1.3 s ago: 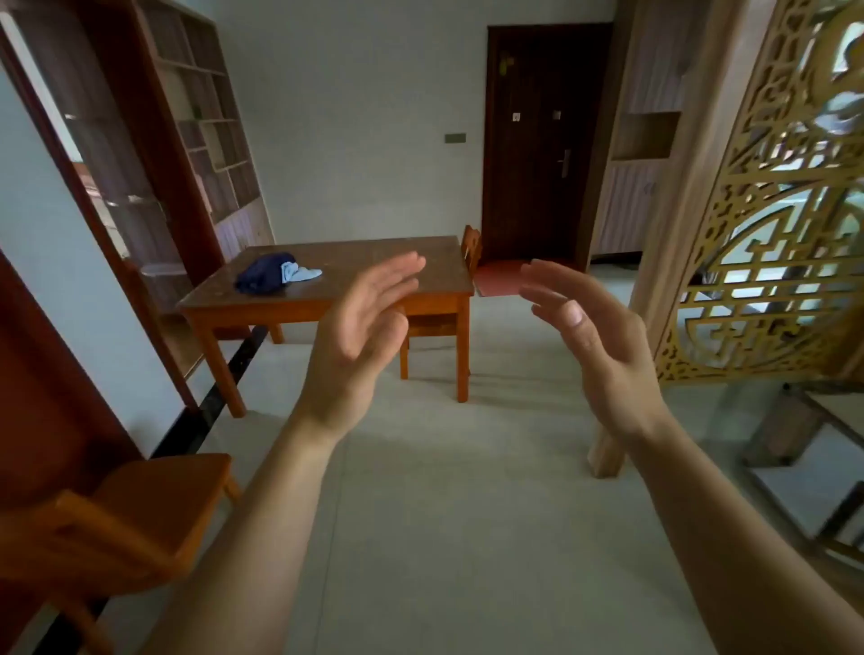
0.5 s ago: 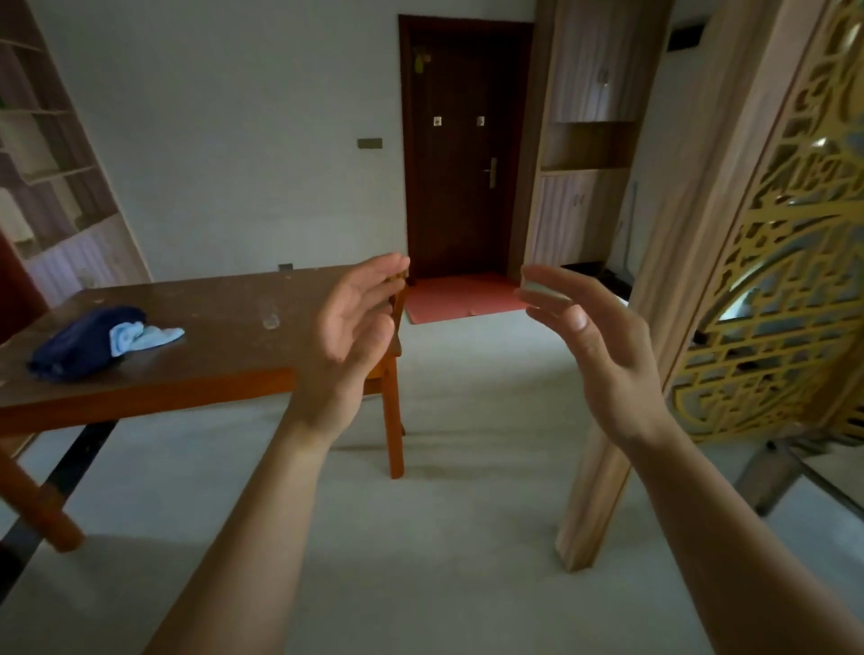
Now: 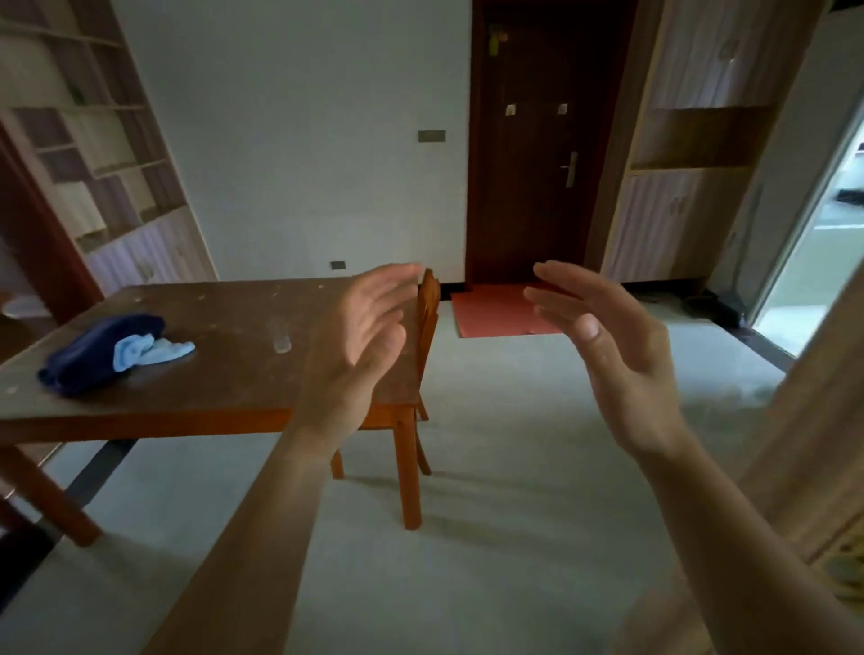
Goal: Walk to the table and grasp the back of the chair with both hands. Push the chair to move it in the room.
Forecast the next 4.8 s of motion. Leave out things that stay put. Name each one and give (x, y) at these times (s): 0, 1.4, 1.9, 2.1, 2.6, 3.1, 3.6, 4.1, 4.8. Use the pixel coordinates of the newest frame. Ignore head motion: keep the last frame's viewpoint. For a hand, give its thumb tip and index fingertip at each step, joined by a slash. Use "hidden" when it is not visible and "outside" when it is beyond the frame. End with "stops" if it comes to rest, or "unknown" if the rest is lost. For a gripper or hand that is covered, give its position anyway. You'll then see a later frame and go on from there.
wooden chair with slatted back: (421, 354) (421, 354) (421, 354) (421, 354) (421, 354) (421, 359) (420, 362) (440, 352) (487, 351)
left hand: (404, 308)/(410, 259) (489, 159)/(474, 157) (439, 170)/(423, 172) unknown
right hand: (573, 302)/(548, 263) (521, 163)/(507, 162) (459, 163)/(441, 167) (444, 163)/(426, 167) (436, 252)/(409, 268) (438, 292)/(435, 296) (435, 296)/(436, 297) (444, 280)/(443, 280) (497, 279)/(498, 274)

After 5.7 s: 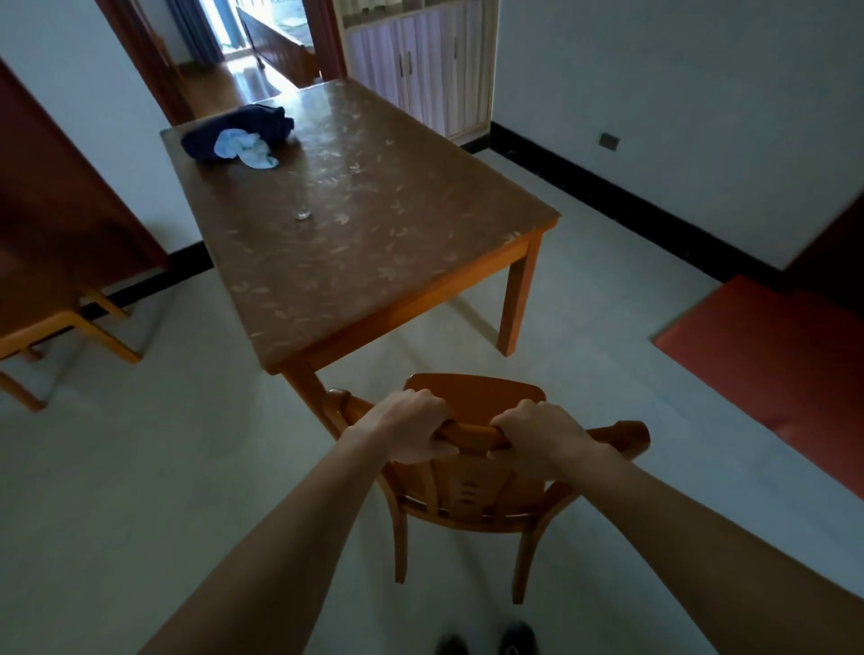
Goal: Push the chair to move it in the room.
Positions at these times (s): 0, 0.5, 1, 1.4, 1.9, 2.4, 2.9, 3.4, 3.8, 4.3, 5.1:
wooden chair with slatted back: (468, 483) (453, 468) (427, 487) (381, 537) (294, 570) (235, 557) (189, 523) (99, 496) (53, 445) (29, 381) (11, 345)
left hand: (459, 440)/(444, 436) (448, 411)/(433, 406) (409, 397)/(391, 390) (321, 470)/(301, 475) (186, 511)/(172, 509) (110, 503)/(97, 503) (40, 463)/(24, 466) outside outside outside outside
right hand: (488, 444)/(499, 447) (473, 412)/(483, 420) (437, 398)/(452, 403) (357, 460)/(377, 460) (215, 493)/(227, 486) (123, 488)/(153, 469) (66, 436)/(86, 419) outside outside outside outside

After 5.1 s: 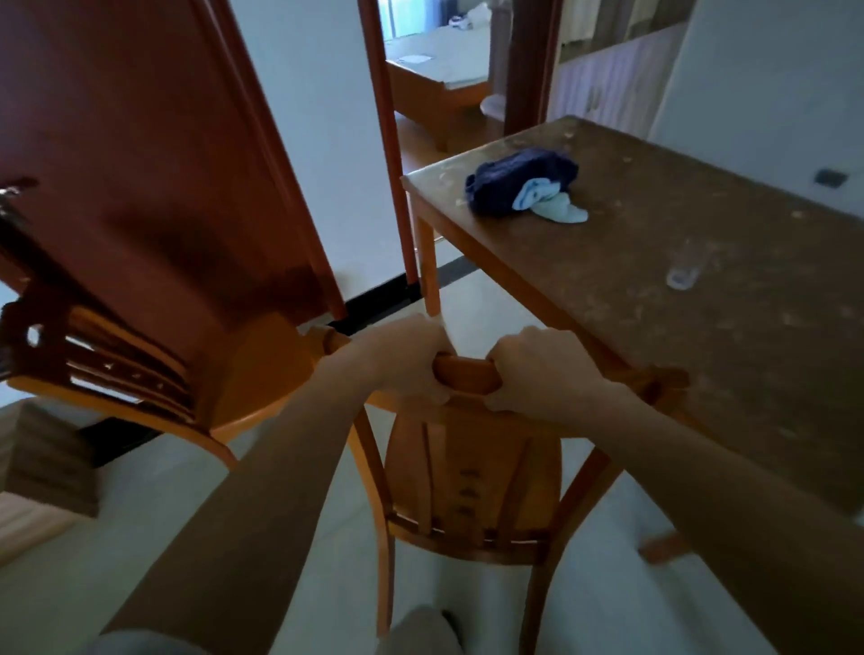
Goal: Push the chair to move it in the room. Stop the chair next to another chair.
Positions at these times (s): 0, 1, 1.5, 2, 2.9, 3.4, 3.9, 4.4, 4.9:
wooden chair with slatted back: (470, 479) (196, 536) (130, 477) (136, 457) (133, 500) (107, 503) (109, 492) (91, 448) (73, 440)
left hand: (452, 389)/(439, 385) (251, 456)/(237, 444) (188, 412)/(163, 397) (170, 414)/(149, 404) (55, 546)/(78, 536) (25, 510)/(89, 488) (99, 433)/(53, 444) (66, 395)/(39, 407) (62, 389)/(24, 399)
right hand: (471, 383)/(495, 377) (286, 464)/(292, 471) (218, 434)/(222, 434) (204, 435)/(198, 442) (72, 557)/(82, 564) (19, 629)/(96, 625) outside (82, 580)/(80, 573) (53, 572)/(47, 562)

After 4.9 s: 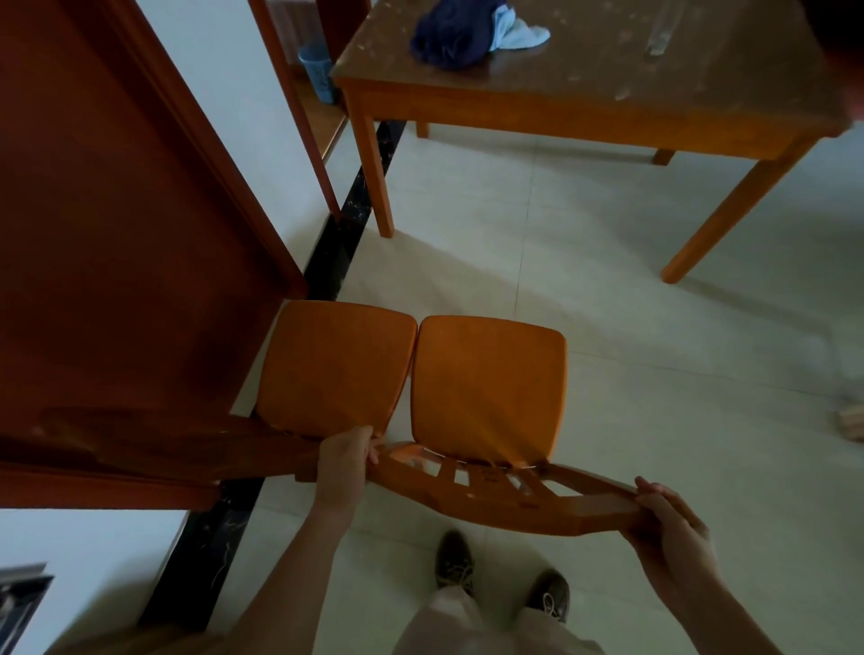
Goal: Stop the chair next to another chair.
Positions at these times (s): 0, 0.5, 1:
left hand: (366, 433)/(369, 462) (410, 415)/(402, 448) (439, 449)/(408, 474)
right hand: (635, 498)/(639, 488) (629, 499)/(635, 487) (539, 473)/(529, 486)

